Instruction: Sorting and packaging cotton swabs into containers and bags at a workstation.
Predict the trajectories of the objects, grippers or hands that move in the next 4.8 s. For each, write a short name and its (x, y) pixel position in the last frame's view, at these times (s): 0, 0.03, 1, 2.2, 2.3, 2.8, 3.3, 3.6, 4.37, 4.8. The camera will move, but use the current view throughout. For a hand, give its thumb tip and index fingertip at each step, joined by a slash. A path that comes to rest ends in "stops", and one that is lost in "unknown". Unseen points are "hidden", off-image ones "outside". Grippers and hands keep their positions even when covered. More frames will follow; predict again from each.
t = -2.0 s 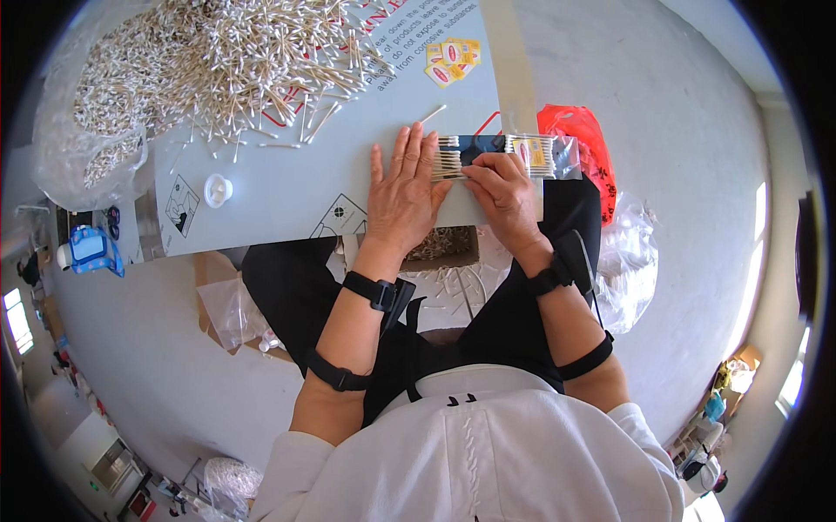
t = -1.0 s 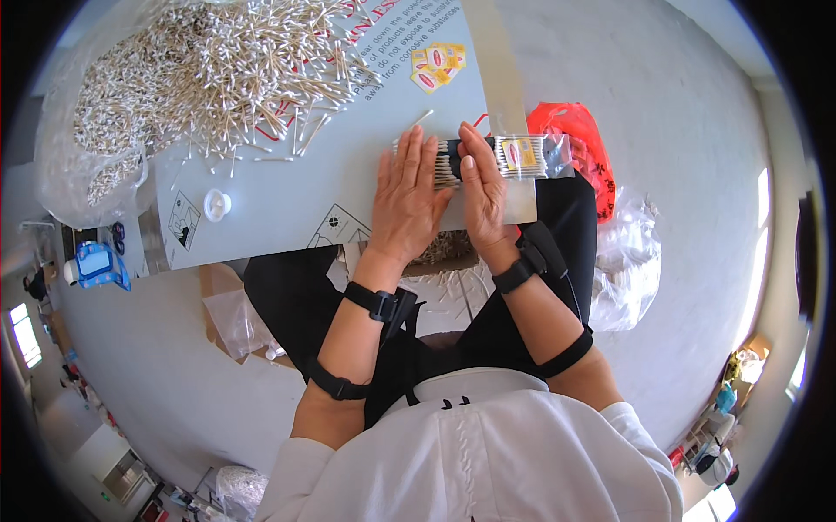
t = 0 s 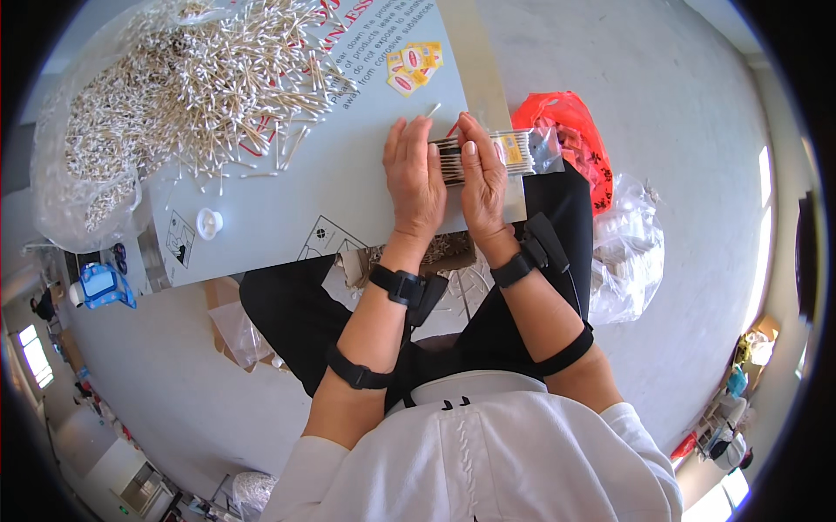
single cotton swab: (431, 112) (431, 112) (360, 84) stops
left hand: (436, 147)/(427, 120) (435, 146)/(429, 120) (463, 202)/(438, 142) (456, 192)/(435, 142) (457, 191)/(437, 141) (460, 190)/(440, 139) (438, 199)/(401, 144) unknown
right hand: (470, 142)/(465, 119) (471, 142)/(465, 119) (468, 179)/(472, 172) (473, 186)/(480, 179) (473, 183)/(482, 176) (470, 176)/(461, 135) (474, 194)/(477, 150) (459, 213)/(461, 161) (479, 178)/(486, 155) (470, 151)/(473, 148)

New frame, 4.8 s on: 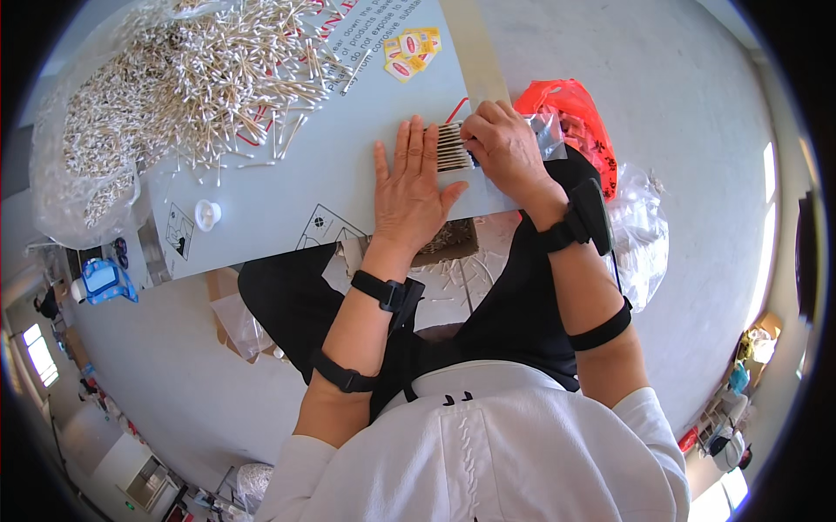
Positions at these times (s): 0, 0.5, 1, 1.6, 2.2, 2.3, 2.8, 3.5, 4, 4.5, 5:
clear swab packet with yellow label: (538, 133) (538, 133) (538, 133) (538, 133) (538, 133) (538, 133) (538, 133) (538, 133) (538, 133) (531, 135) (515, 138)
single cotton swab: (357, 70) (357, 70) (357, 70) (357, 70) (363, 74) (368, 81) (433, 129) hidden hidden hidden hidden
single cotton swab: hidden hidden (450, 141) (362, 107) stops
right hand: (469, 138)/(472, 135) (473, 134)/(477, 132) (470, 143)/(474, 137) (402, 94)/(404, 84) (384, 70)/(381, 66) (389, 72)/(389, 70) (446, 113)/(445, 115) (471, 124)/(465, 98) (470, 149)/(465, 107) (476, 164)/(473, 127) (493, 140)/(503, 103)

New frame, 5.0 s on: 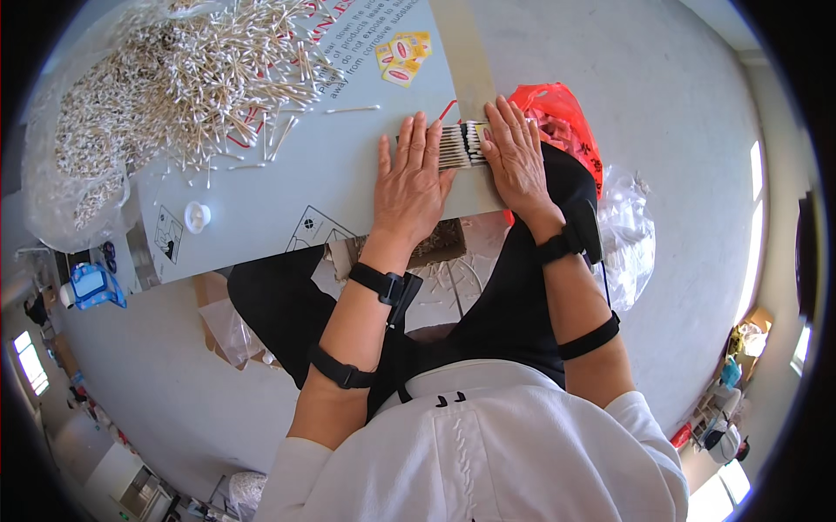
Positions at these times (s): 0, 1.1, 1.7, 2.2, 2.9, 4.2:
row of aligned cotton swabs: hidden (467, 143) (455, 147) (478, 145) (509, 141) (509, 141)
clear swab packet with yellow label: (503, 140) (499, 139) (483, 142) (489, 142) (518, 140) (518, 140)
small handful of cotton swabs: hidden hidden hidden hidden (279, 138) (363, 133)
right hand: (481, 142)/(491, 106) (483, 141)/(486, 106) (518, 113)/(506, 108) (513, 113)/(504, 111) (443, 126)/(448, 108) (430, 156)/(421, 136)

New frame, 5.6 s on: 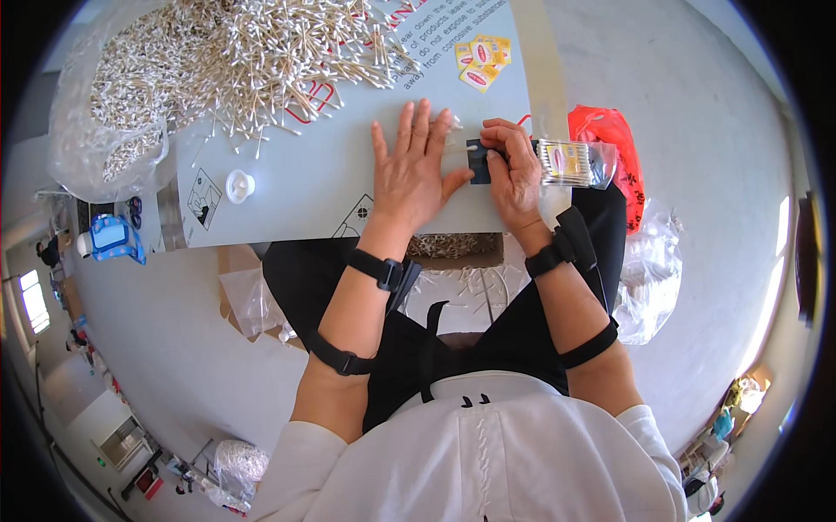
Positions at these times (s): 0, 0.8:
left hand: (461, 170)/(439, 110) (447, 159)/(431, 115)
right hand: (494, 154)/(489, 134) (468, 146)/(470, 136)

